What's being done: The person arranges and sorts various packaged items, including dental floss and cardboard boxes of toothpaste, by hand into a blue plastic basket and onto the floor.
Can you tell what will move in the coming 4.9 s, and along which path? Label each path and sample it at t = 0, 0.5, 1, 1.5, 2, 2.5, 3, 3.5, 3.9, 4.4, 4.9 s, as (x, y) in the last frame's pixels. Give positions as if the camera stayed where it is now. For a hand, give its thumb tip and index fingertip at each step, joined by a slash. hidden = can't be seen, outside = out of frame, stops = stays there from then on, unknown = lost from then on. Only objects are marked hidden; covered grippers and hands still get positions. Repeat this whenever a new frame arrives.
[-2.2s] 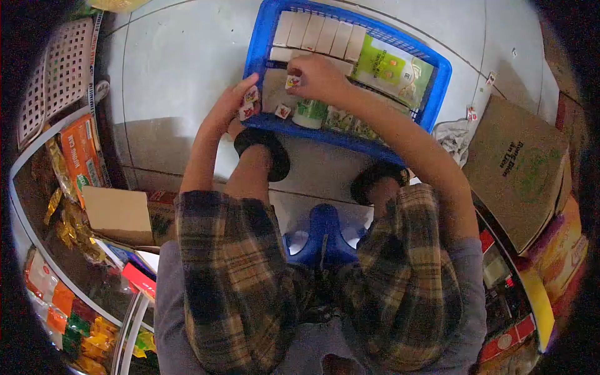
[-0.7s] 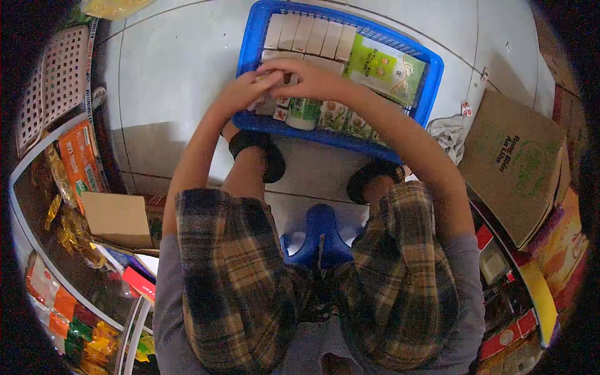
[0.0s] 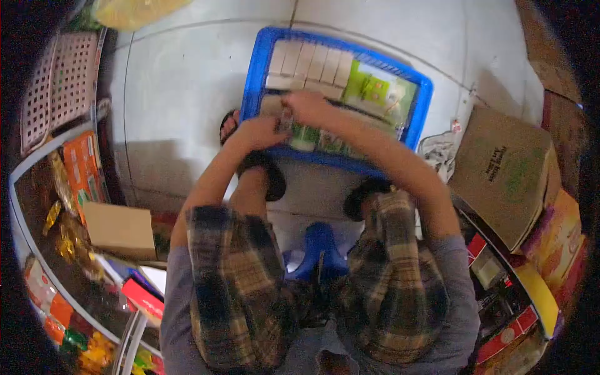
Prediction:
small white carton with red and yellow print: (283, 120) (301, 171) hidden outside outside outside outside outside outside outside outside
left hand: (286, 137)/(274, 130) (324, 102)/(319, 80) unknown
right hand: (293, 113)/(289, 107) (317, 194)/(299, 144) unknown

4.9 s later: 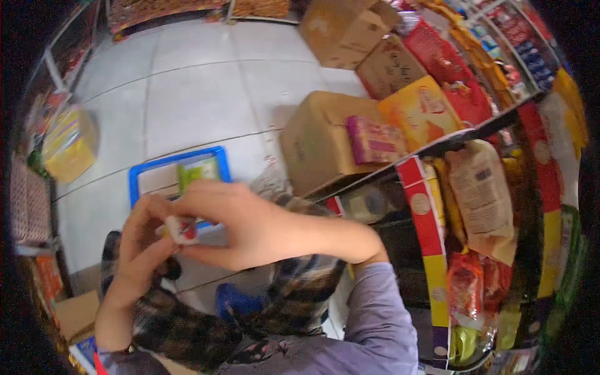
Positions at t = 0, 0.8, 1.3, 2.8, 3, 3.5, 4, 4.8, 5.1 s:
small white carton with red and yellow print: (182, 230) (187, 225) hidden hidden hidden (151, 212) (178, 187) (178, 199) (176, 192)
left hand: (175, 242)/(168, 221) (170, 241)/(164, 231) (187, 267)/(186, 256) (195, 280)/(194, 268) (170, 283)/(162, 277) (147, 229)/(146, 219) (163, 195)/(161, 198) (166, 184)/(171, 177) (173, 190)/(174, 189)
right hand: (192, 252)/(178, 220) (201, 243)/(187, 213) (221, 292)/(205, 271) (192, 293)/(204, 288) (187, 296)/(185, 275) (153, 217)/(138, 193) (179, 191)/(172, 193) (172, 201)/(174, 202) (175, 185)/(175, 189)

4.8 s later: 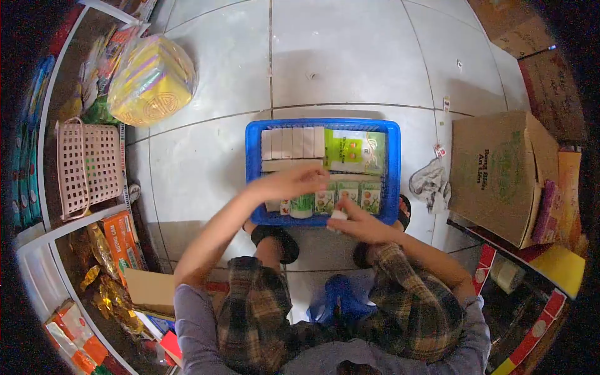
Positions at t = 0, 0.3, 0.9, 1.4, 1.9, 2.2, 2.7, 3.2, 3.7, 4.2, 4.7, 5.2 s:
small white carton with red and yellow print: (338, 217) (337, 208) (344, 214) (342, 211) (337, 209) (344, 220) (349, 213) (368, 186) (362, 225) (424, 190) (427, 191) (420, 185)
torn white cardboard strip: hidden hidden hidden (332, 201) (322, 196) (332, 203) (330, 204) (334, 181) (314, 166) (310, 137) (307, 111) (307, 111)
left hand: (323, 193)/(329, 173) (334, 204)/(333, 200) (334, 202)/(335, 206) (332, 196)/(330, 199) (321, 186)/(323, 193) (330, 197)/(328, 201) (329, 195)/(328, 201) (326, 173)/(330, 183) (314, 154)/(315, 163) (295, 135)/(290, 126) (293, 146)/(293, 139) (280, 151)/(282, 146)
right hand: (330, 223)/(329, 216) (341, 203)/(334, 199) (350, 217)/(346, 206) (346, 222)/(345, 198) (346, 217)/(346, 197) (344, 234)/(343, 200) (346, 223)/(341, 208) (365, 193)/(365, 175) (353, 236)/(352, 214) (422, 190)/(420, 188) (429, 188)/(427, 194) (405, 167)/(410, 166)

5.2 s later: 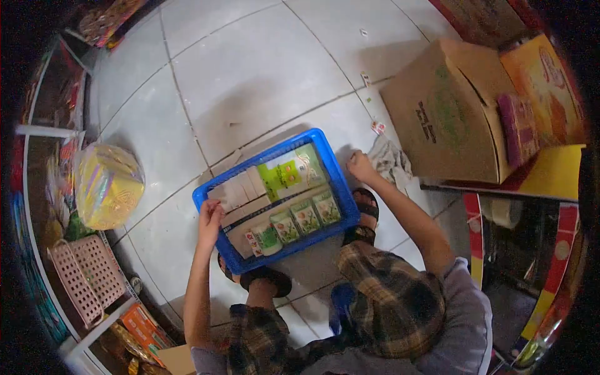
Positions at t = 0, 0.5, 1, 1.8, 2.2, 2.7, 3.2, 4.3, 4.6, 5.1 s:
small white carton with red and yellow print: (371, 171) (361, 169) (352, 167) (354, 165) (355, 164) (355, 163) (355, 161) hidden hidden hidden
right hand: (348, 162)/(354, 158) (349, 165)/(352, 165) (351, 167)/(358, 171) (354, 163)/(360, 167) (353, 165)/(357, 164) (355, 163)/(359, 166) (355, 159)/(358, 163) (355, 168)/(360, 172) (352, 164)/(354, 159) (325, 122)/(324, 117)

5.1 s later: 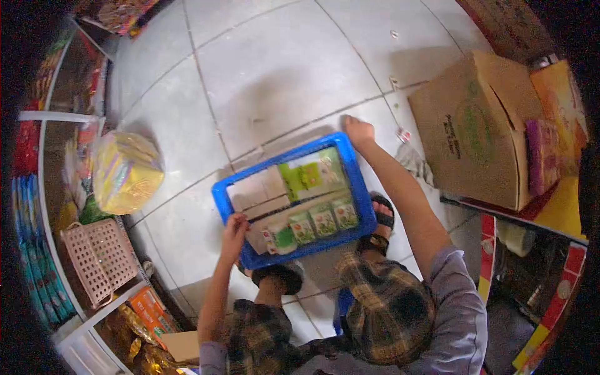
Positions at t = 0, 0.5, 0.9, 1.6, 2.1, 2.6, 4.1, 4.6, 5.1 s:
left hand: (246, 224)/(244, 218) (237, 226)/(237, 221) (233, 228)/(232, 222) (236, 224)/(235, 219) (234, 222)/(234, 216) stops
right hand: (351, 125)/(350, 121) (351, 138)/(355, 136) (352, 136)/(355, 137) (356, 133)/(358, 132) (365, 139)/(368, 139) (361, 139)/(365, 138) (358, 137)/(363, 130) (362, 142)/(363, 139) (364, 144)/(363, 137)

